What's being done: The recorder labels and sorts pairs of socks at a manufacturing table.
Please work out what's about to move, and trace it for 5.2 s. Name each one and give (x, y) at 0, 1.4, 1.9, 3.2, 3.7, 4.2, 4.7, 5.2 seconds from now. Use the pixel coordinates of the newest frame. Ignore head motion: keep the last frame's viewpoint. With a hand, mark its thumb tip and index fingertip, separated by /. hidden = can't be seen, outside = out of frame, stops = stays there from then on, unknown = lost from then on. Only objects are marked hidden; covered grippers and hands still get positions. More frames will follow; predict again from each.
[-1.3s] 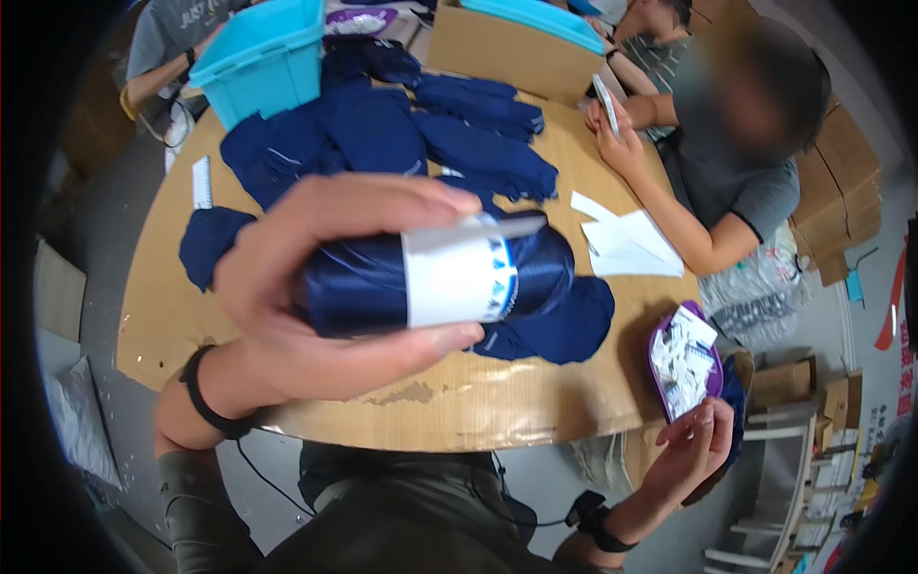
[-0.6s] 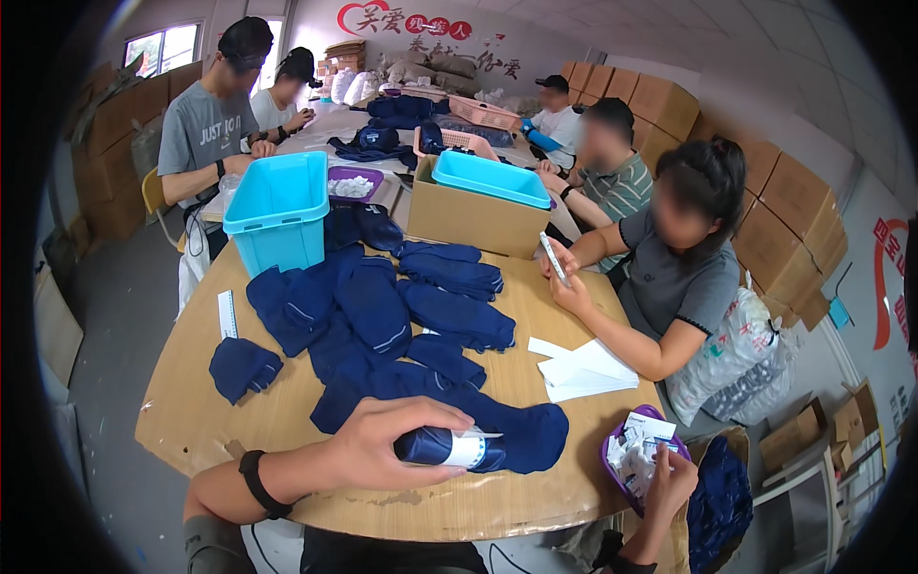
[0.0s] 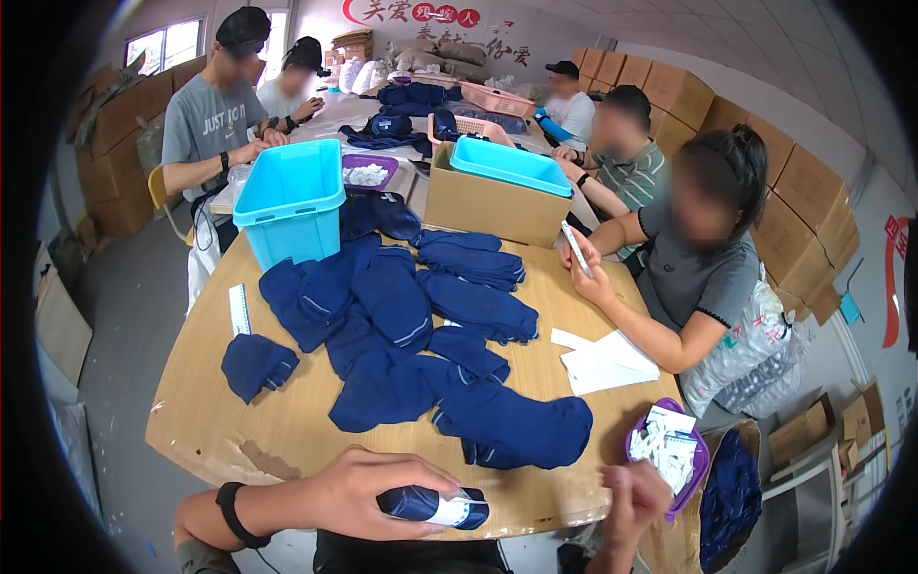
rolled navy fabric bundle with white paper band: (435, 507) (383, 490) (375, 490) (381, 497) stops
left hand: (440, 529)/(452, 492) (385, 511)/(378, 478) (385, 511)/(370, 480) (392, 516)/(379, 483) stops
right hand: (613, 470)/(606, 470) (423, 461)/(404, 468) (395, 485)/(388, 465) (399, 489)/(402, 480) (403, 487)/(404, 477) (405, 486)/(408, 478) (400, 490)/(403, 482) (398, 490)/(402, 481)

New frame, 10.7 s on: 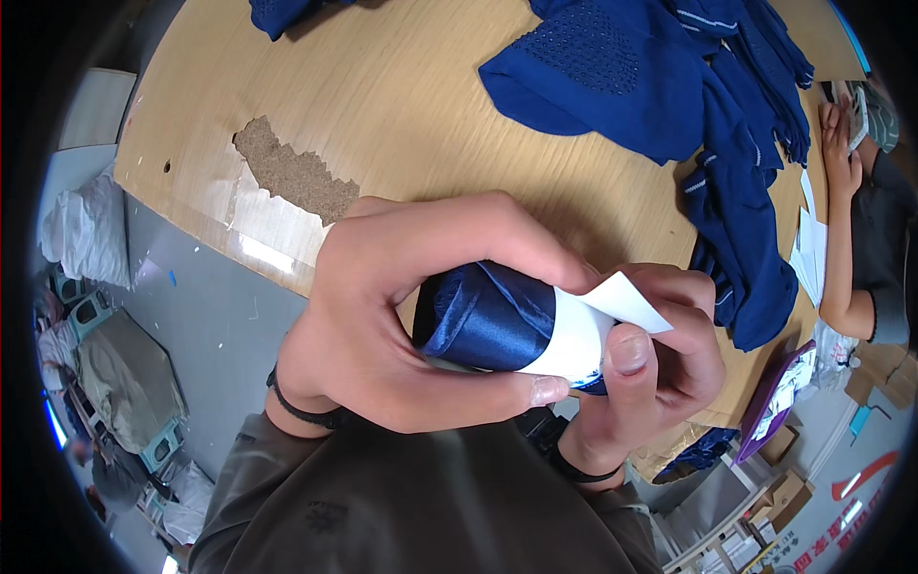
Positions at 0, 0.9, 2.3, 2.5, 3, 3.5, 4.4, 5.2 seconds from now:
rolled navy fabric bundle with white paper band: (524, 327) (530, 309) (526, 289) (518, 283) (519, 297) (524, 299) stops
left hand: (532, 375)/(555, 285) (538, 370)/(553, 263) (538, 335)/(540, 258) (530, 333)/(532, 257) (526, 339)/(530, 262) (536, 351)/(545, 273) (538, 354)/(552, 273) (540, 347)/(562, 272)
right hand: (583, 331)/(619, 303) (556, 346)/(606, 289) (547, 301)/(568, 259) (539, 296)/(560, 254) (535, 309)/(559, 269) (562, 299)/(578, 271) (573, 287)/(576, 270) (580, 291)/(582, 271)

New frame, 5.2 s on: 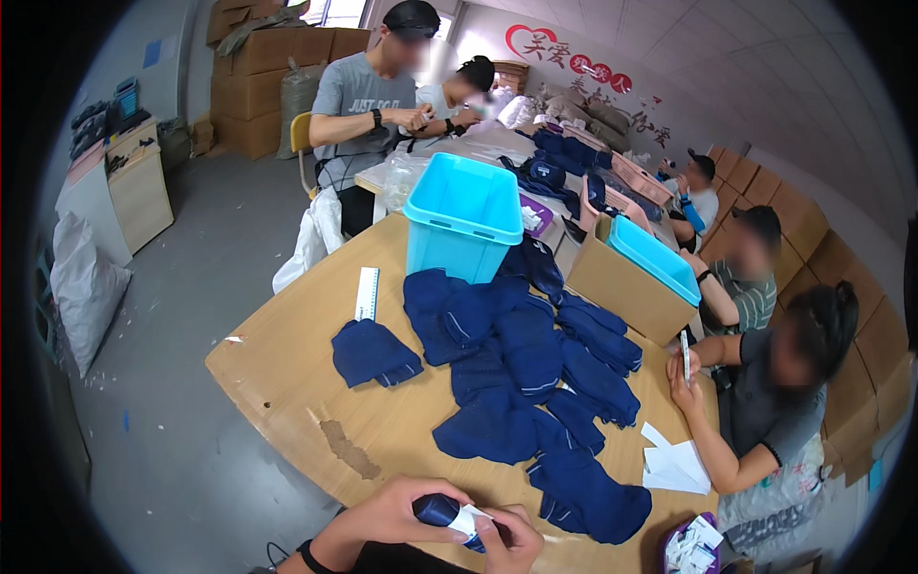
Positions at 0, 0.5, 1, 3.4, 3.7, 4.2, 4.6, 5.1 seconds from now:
right hand: (482, 518)/(484, 512) (476, 523)/(479, 514) (475, 523)/(478, 514) (471, 530)/(479, 522) (476, 523)/(488, 513) (477, 525)/(484, 510) (479, 524)/(482, 511) (508, 531)/(483, 507)

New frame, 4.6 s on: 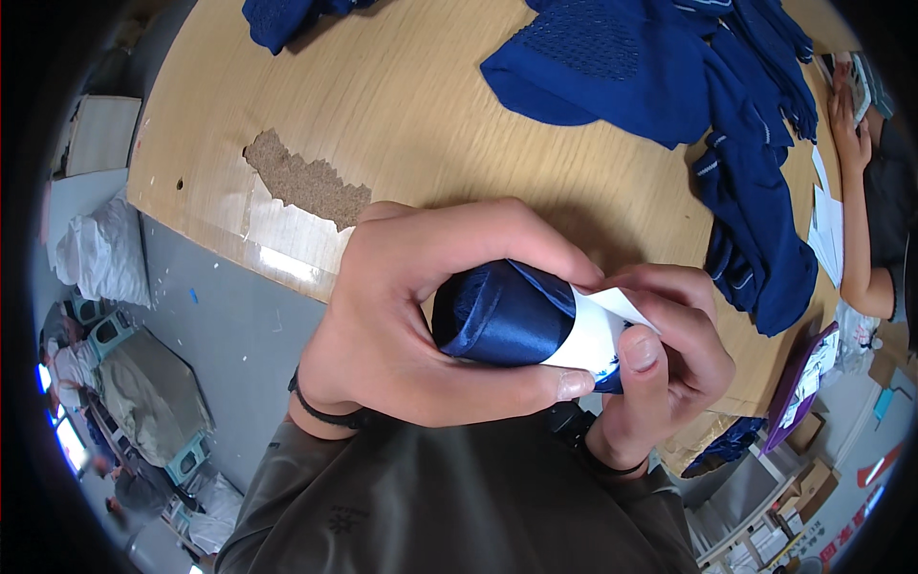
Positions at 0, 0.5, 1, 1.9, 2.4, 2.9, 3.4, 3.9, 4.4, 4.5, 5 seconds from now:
rolled navy fabric bundle with white paper band: (534, 321) (541, 317) (527, 319) (536, 305) (543, 302) (558, 299) (568, 296) (571, 305) (555, 318) (554, 323) (562, 301)
left hand: (550, 381)/(567, 277) (559, 379)/(569, 269) (548, 382)/(578, 269) (544, 357)/(557, 250) (555, 366)/(602, 261) (566, 352)/(579, 228) (561, 370)/(565, 216) (556, 371)/(578, 236) (563, 366)/(565, 263) (563, 368)/(565, 269) (569, 340)/(570, 259)
right hand: (608, 333)/(615, 292) (690, 400)/(616, 278) (608, 355)/(607, 314) (574, 371)/(561, 347) (561, 351)/(580, 382) (531, 346)/(627, 259) (536, 343)/(649, 244) (593, 320)/(626, 244) (573, 334)/(589, 280) (572, 331)/(583, 288) (583, 309)/(587, 269)

